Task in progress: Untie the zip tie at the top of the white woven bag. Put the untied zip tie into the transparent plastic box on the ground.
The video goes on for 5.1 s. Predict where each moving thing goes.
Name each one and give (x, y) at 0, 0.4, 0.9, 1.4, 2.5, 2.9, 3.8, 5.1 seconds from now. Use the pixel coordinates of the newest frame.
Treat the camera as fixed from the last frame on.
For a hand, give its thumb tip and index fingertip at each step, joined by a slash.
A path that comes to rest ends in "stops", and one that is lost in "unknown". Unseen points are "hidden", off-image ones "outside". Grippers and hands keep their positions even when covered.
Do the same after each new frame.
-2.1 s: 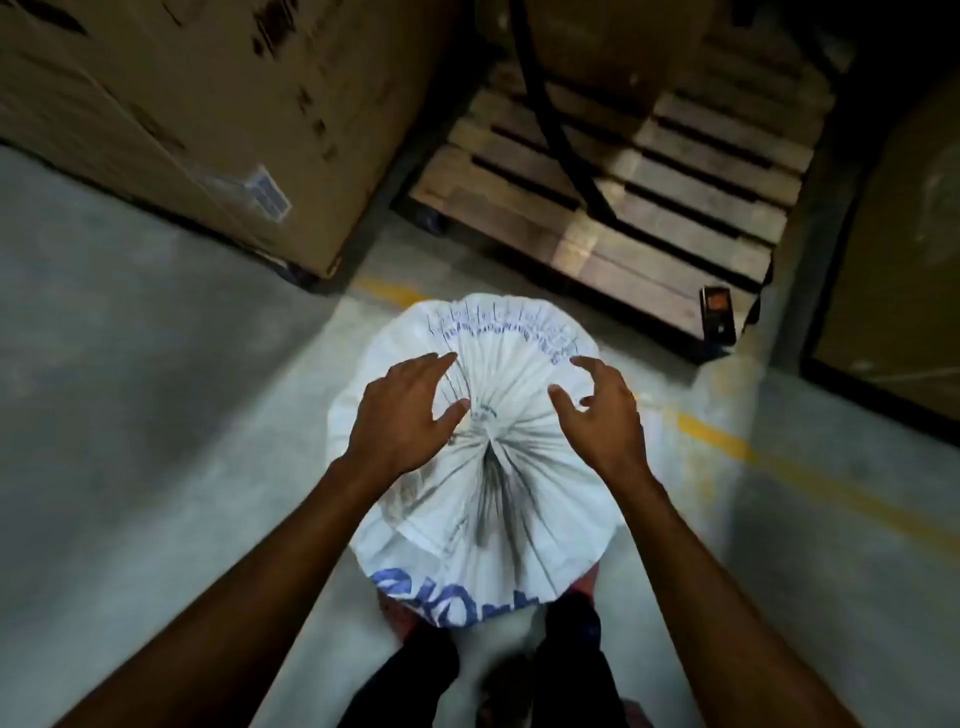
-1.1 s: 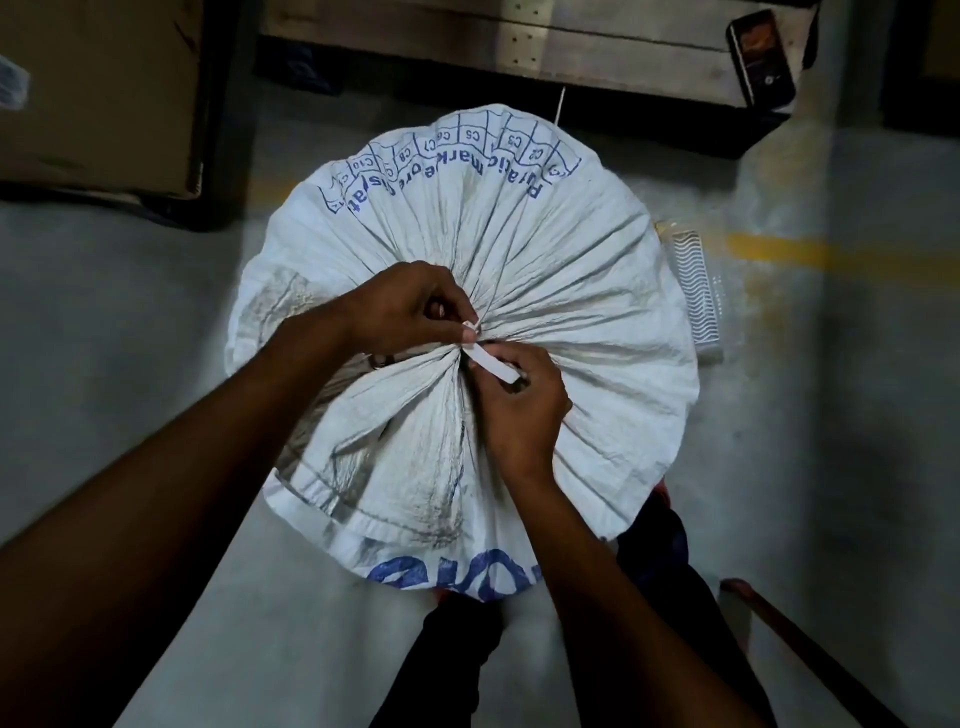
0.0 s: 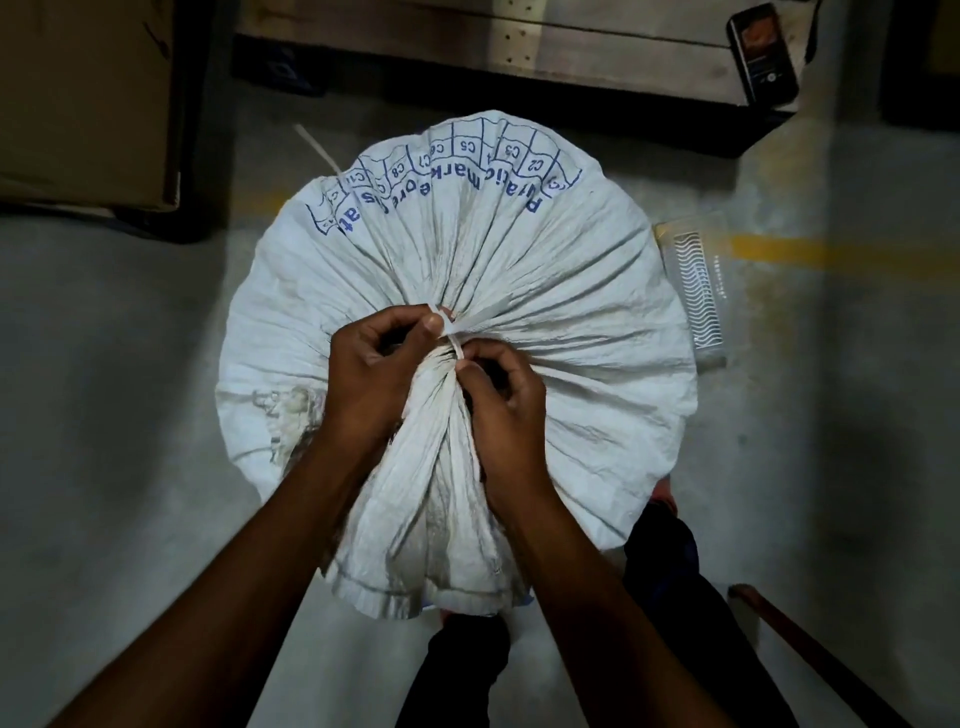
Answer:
white woven bag: (458, 357) (461, 360) (465, 363) (471, 369) (487, 383) (494, 386) (482, 372) (358, 390)
white zip tie: (449, 327) (453, 332) (457, 335) (492, 349) (552, 401) (576, 375) (703, 254) (793, 259)
left hand: (433, 319)/(443, 318) (440, 326)/(444, 321) (422, 317)/(428, 314) (427, 322)/(430, 324) (488, 353)/(442, 312) (509, 364)/(438, 347) (541, 369)/(521, 362) (746, 287)/(733, 270)
right hand: (462, 362)/(462, 356) (470, 357)/(460, 360) (482, 356)/(469, 374) (535, 390)/(518, 420) (521, 396)/(502, 388) (581, 396)/(561, 372) (727, 279)/(703, 275) (802, 277)/(796, 271)

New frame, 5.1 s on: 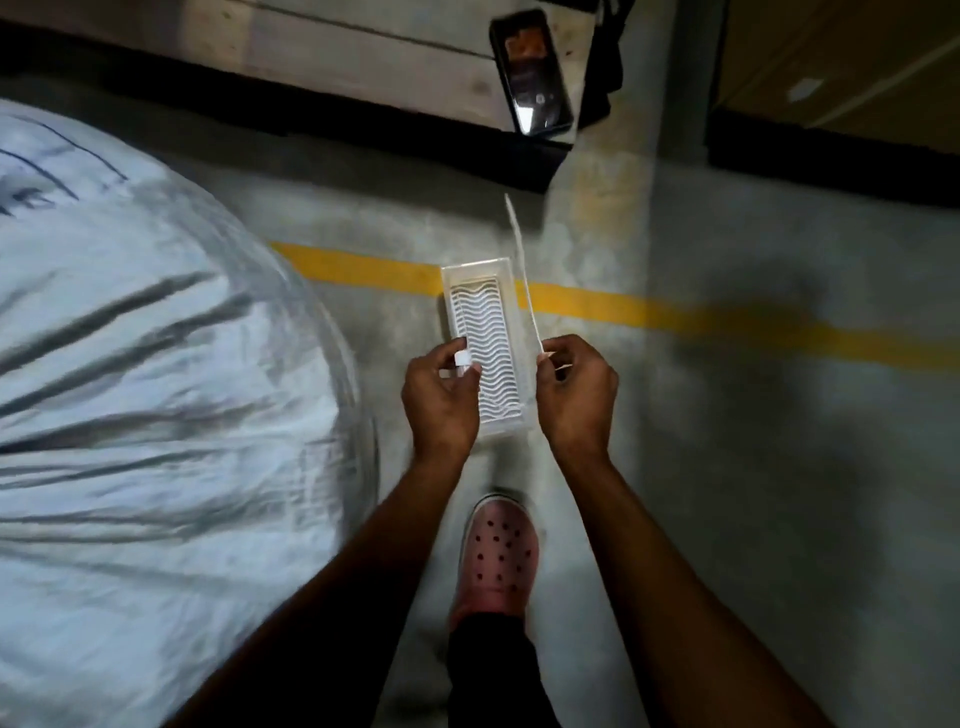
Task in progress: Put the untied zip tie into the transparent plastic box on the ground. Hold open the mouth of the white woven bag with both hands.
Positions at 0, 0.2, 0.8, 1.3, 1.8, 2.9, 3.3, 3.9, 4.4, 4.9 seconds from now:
white woven bag: (158, 435) (158, 435) (158, 435) (158, 435) (158, 435) hidden hidden outside outside outside
white zip tie: (535, 333) (522, 349) (494, 339) (492, 346) hidden hidden hidden hidden hidden hidden
left hand: (474, 368)/(464, 344) (481, 373)/(474, 354) (474, 374)/(470, 352) (455, 371)/(452, 338) (189, 328)/(147, 231) outside unknown
right hand: (547, 358)/(543, 348) (530, 370)/(523, 347) (527, 390)/(525, 379) (508, 378)/(516, 356) (303, 298)/(295, 270) unknown

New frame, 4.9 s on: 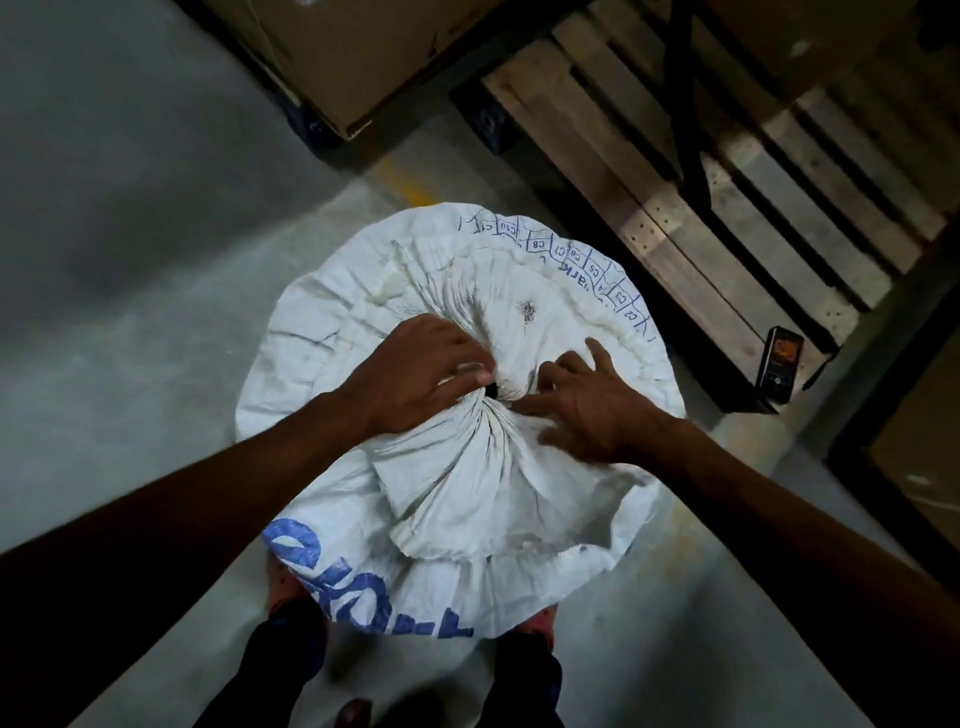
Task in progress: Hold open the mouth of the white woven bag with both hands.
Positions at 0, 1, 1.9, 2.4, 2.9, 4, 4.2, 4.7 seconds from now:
white woven bag: (458, 420) (476, 441) (469, 433) (475, 438) (483, 436) (489, 439) (482, 438) (492, 430)
left hand: (489, 369)/(489, 370) (520, 466)/(524, 434) (462, 416)/(471, 408) (428, 471)/(448, 356) (490, 411)/(468, 349) (502, 444)/(510, 423) (486, 415)/(500, 363) (429, 360)/(437, 269)
right hand: (539, 443)/(519, 413) (621, 560)/(596, 547) (578, 494)/(558, 421) (584, 551)/(597, 485) (567, 561)/(537, 484) (527, 548)/(496, 518) (536, 454)/(537, 447) (618, 513)/(595, 387)

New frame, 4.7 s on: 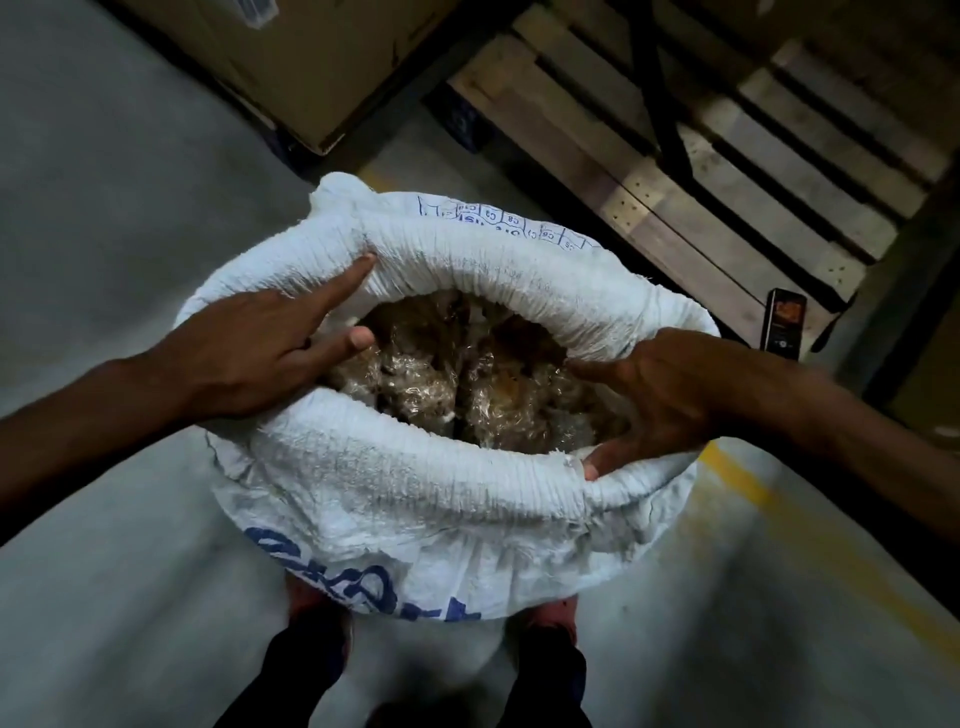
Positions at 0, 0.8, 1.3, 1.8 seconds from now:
white woven bag: (447, 402) (447, 409) (445, 425) (427, 429)
left hand: (361, 331)/(378, 250) (400, 392)/(373, 239) (352, 475)/(339, 248) (339, 484)/(346, 283)
right hand: (582, 473)/(560, 356) (546, 473)/(552, 469) (567, 538)/(552, 465) (542, 557)/(531, 484)

